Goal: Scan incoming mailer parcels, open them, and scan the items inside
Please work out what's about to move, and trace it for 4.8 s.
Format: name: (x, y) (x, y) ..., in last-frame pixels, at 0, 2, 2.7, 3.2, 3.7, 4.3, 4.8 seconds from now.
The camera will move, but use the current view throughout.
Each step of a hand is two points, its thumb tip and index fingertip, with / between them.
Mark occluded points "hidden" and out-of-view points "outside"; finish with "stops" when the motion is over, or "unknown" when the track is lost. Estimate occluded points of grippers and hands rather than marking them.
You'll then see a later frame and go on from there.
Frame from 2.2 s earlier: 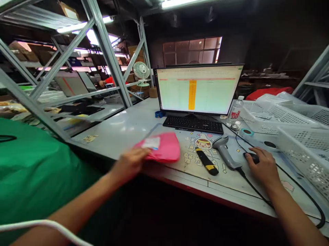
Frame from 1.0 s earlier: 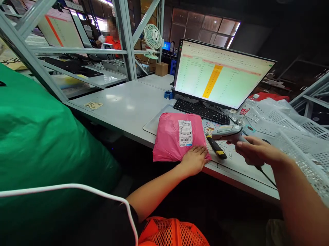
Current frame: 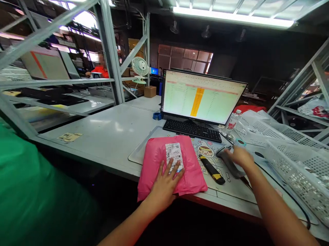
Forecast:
pink mailer bag: (171, 165) (162, 158) (165, 163) (167, 165) (169, 167) (174, 181) (177, 177)
black and yellow utility knife: (212, 170) (182, 152) (200, 150) (216, 163) stops
stack of white and yellow plastic item bags: hidden hidden hidden hidden hidden (177, 168) (187, 155)
left hand: (178, 197)/(184, 169) (148, 150)/(148, 156) (162, 147)/(159, 140) (165, 150)/(164, 149) (163, 139)/(163, 132) (168, 137)/(167, 134) (187, 165)/(179, 145)
right hand: (224, 144)/(230, 145) (182, 155)/(178, 150) (194, 152)/(193, 147) (170, 158)/(170, 157) (168, 165)/(171, 166) (191, 198)/(188, 198) (198, 154)/(197, 151)

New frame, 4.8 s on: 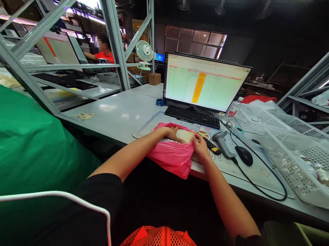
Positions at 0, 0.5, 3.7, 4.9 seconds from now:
pink mailer bag: (173, 154) (166, 173) hidden hidden
stack of white and yellow plastic item bags: (184, 136) (169, 156) hidden (172, 131)
left hand: (183, 145)/(179, 128) (183, 151)/(183, 136) unknown
right hand: (193, 136)/(193, 134) (193, 137)/(192, 136) (250, 156)/(252, 151) (191, 133)/(183, 133)

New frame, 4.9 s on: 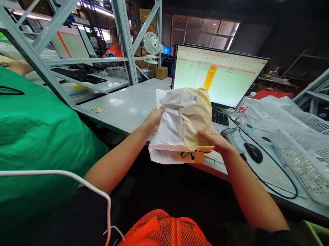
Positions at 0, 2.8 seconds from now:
gray handheld barcode scanner: (230, 135) (224, 123)
stack of white and yellow plastic item bags: (182, 125) (177, 148)
left hand: (165, 105)/(168, 109) (206, 164)/(204, 148)
right hand: (202, 127)/(192, 127) (222, 134)/(225, 135)

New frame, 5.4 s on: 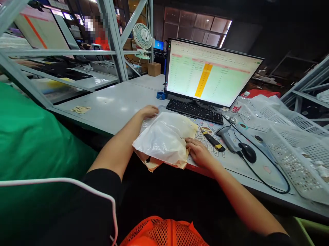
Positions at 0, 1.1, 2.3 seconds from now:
gray handheld barcode scanner: (227, 137) (216, 125) (225, 132)
stack of white and yellow plastic item bags: (166, 139) (162, 137) (158, 136)
right hand: (189, 150)/(184, 151) (215, 134)/(214, 133) (204, 119)/(204, 117)

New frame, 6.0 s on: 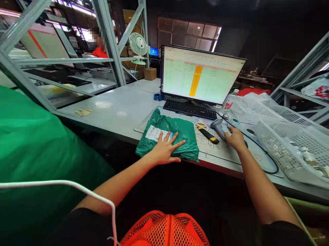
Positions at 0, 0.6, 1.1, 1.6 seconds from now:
gray handheld barcode scanner: (220, 128) (216, 119) (198, 127) (221, 129)
left hand: (181, 162)/(185, 142) (191, 164)/(193, 144) stops
right hand: (226, 133)/(227, 127) (210, 125)/(213, 128) (194, 132)/(196, 132) (217, 129)/(223, 129)

